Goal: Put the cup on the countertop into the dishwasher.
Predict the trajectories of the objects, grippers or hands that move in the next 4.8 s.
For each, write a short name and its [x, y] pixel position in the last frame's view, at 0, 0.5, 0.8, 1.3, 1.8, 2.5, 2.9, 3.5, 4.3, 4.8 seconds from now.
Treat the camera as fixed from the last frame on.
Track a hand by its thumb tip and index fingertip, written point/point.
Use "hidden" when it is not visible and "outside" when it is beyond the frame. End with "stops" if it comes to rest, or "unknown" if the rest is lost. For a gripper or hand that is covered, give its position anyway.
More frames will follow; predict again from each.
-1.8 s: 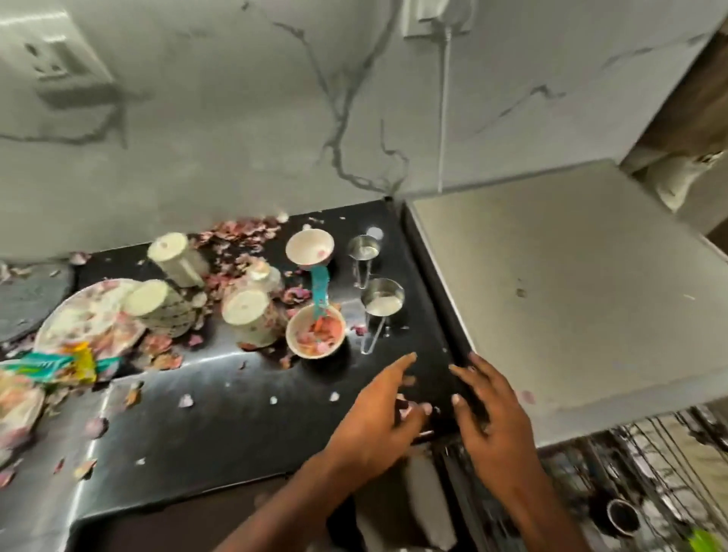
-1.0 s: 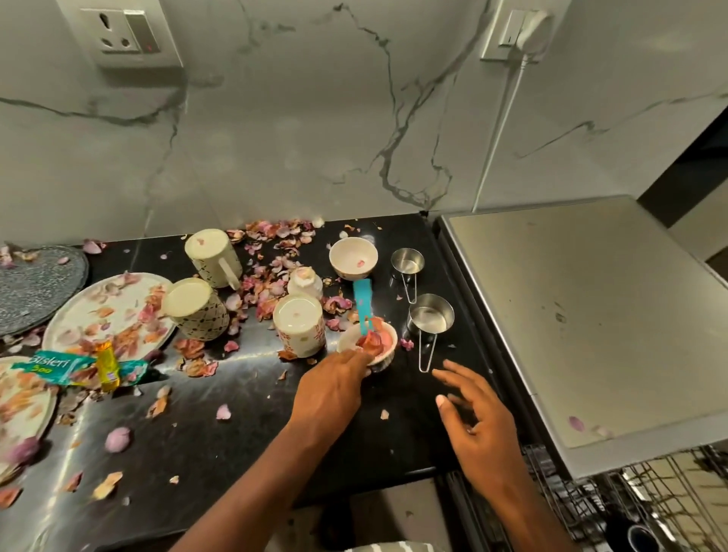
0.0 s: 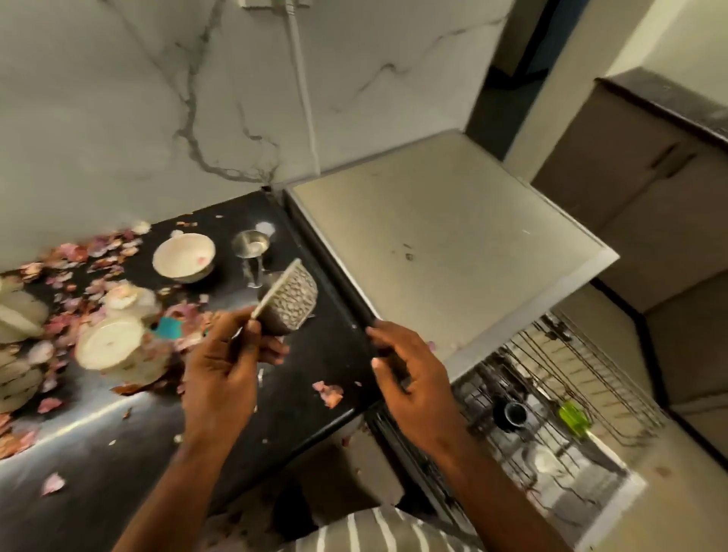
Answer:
small patterned bowl with white inside: [287, 298] [488, 373] [526, 406] [561, 390] [552, 378] stops
large steel measuring cup: [284, 292] [284, 292] [284, 292] [284, 292] [284, 292] [284, 292] [284, 292] [284, 292] [345, 290] [535, 340]
left hand: [257, 326]/[268, 315] [460, 396]/[491, 390] [501, 417]/[531, 400] [539, 407]/[568, 387] [535, 389]/[545, 366] [526, 387]/[536, 359] [438, 379]/[446, 337] [279, 367]/[269, 348] [341, 347]/[349, 351] [535, 401]/[539, 393]
right hand: [379, 360]/[374, 325] [494, 414]/[486, 392] [532, 434]/[525, 420] [574, 404]/[563, 398] [555, 392]/[550, 384] [543, 372]/[541, 353] [468, 358]/[457, 341] [331, 376]/[314, 363] [393, 362]/[386, 345] [539, 381]/[524, 386]

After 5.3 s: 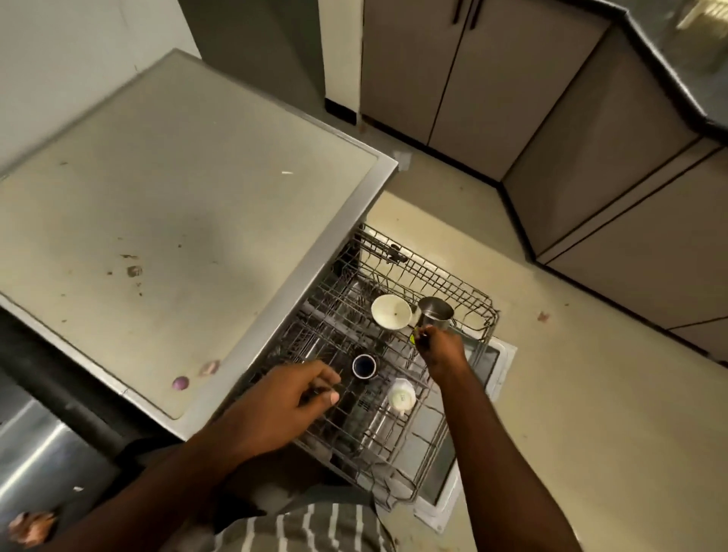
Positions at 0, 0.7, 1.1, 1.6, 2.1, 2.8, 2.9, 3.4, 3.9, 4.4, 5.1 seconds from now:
small steel measuring cup: outside outside outside outside outside [160, 302] [223, 316] [382, 327] [401, 287] [402, 282] [400, 289]
left hand: [336, 395]/[341, 382] [324, 372]/[328, 359] [287, 399]/[292, 385] outside outside [107, 399]/[122, 391] [166, 407]/[182, 396] [297, 402]/[305, 392] [304, 366]/[311, 355] [315, 352]/[320, 342] [240, 383]/[246, 370]
right hand: [424, 332]/[421, 327] [418, 314]/[416, 315] [366, 327]/[374, 316] [116, 403]/[100, 391] [37, 440]/[10, 436] [134, 393]/[122, 393] [173, 389]/[161, 389] [357, 355]/[348, 355] [393, 301]/[386, 303] [394, 292]/[388, 294] [307, 321]/[301, 311]

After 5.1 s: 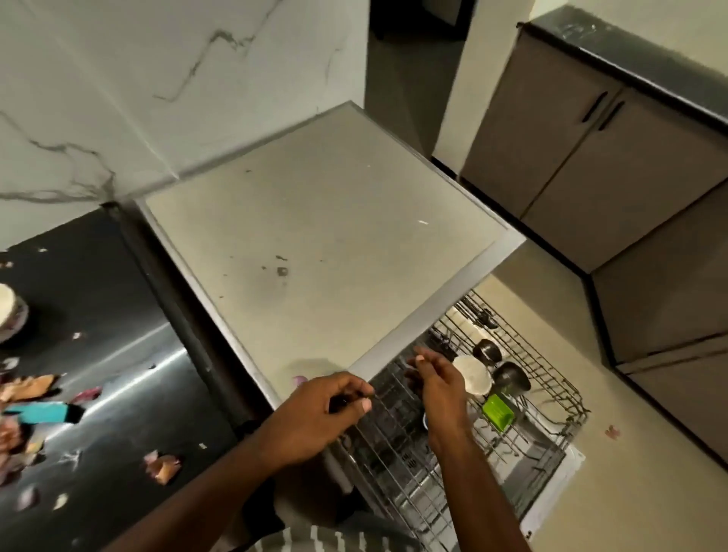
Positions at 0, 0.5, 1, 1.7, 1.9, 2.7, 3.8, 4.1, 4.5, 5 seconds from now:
white mug with red floral print: outside outside outside outside outside [300, 372] [418, 459] [415, 454] [413, 455] [394, 472]
left hand: [369, 402]/[373, 391] [130, 398]/[137, 384] outside outside outside [288, 417]/[293, 319] [322, 437]/[326, 366] [319, 447]/[321, 373] [315, 457]/[314, 382] [265, 427]/[260, 354]
right hand: [419, 360]/[415, 350] [171, 359]/[153, 350] outside outside outside [280, 381]/[322, 350] [404, 478]/[428, 441] [414, 479]/[423, 429] [415, 478]/[429, 425] [380, 394]/[403, 357]

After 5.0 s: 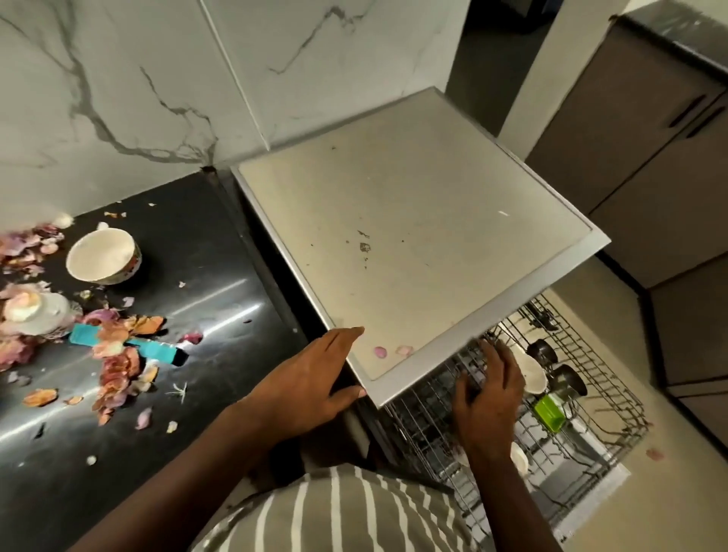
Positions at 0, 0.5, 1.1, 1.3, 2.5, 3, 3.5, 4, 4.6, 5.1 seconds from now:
cream mug with black lattice pattern: outside outside outside outside outside [303, 385] [512, 410] [472, 398] [447, 392] [452, 389]
left hand: [366, 386]/[363, 319] [262, 378]/[238, 316] [123, 380]/[79, 332] [91, 359]/[50, 318] [29, 407]/outside [298, 437]/[297, 326] [422, 402]/[438, 358] [458, 397]/[476, 353] [440, 371]/[447, 331] [429, 368]/[432, 325]
right hand: [457, 375]/[485, 342] [280, 347]/[270, 308] [169, 373]/[153, 332] [154, 376]/[139, 332] [55, 402]/[32, 341] [263, 411]/[306, 343] [495, 418]/[555, 395] [451, 404]/[490, 384] [431, 399]/[466, 377] [443, 392]/[475, 366]

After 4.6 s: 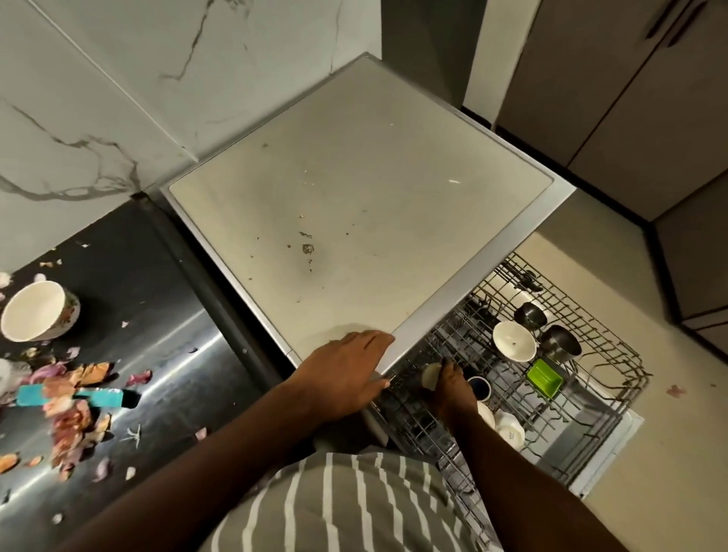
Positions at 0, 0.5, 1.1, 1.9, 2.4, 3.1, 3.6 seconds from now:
cream mug with small dark marks: outside outside outside outside outside outside [196, 334]
left hand: [391, 373]/[396, 327] [378, 372]/[379, 324] [259, 372]/[239, 323] outside outside outside [61, 372]/[46, 350]
right hand: [412, 389]/[449, 359] [424, 380]/[455, 347] [284, 323]/[273, 276] outside outside outside [97, 342]/[119, 311]

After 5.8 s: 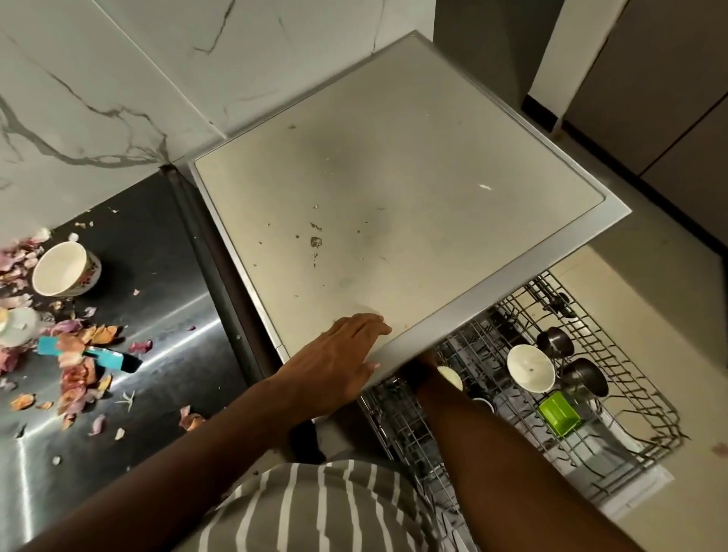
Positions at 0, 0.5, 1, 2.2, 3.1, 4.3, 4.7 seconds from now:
small white teacup: [16, 326] [16, 326] [16, 326] [16, 326] [17, 325] [104, 344] [172, 359]
left hand: [378, 361]/[389, 323] [375, 370]/[384, 328] [370, 380]/[378, 333] [244, 356]/[237, 302] [17, 334]/outside [115, 373]/[76, 332] [178, 388]/[162, 343]

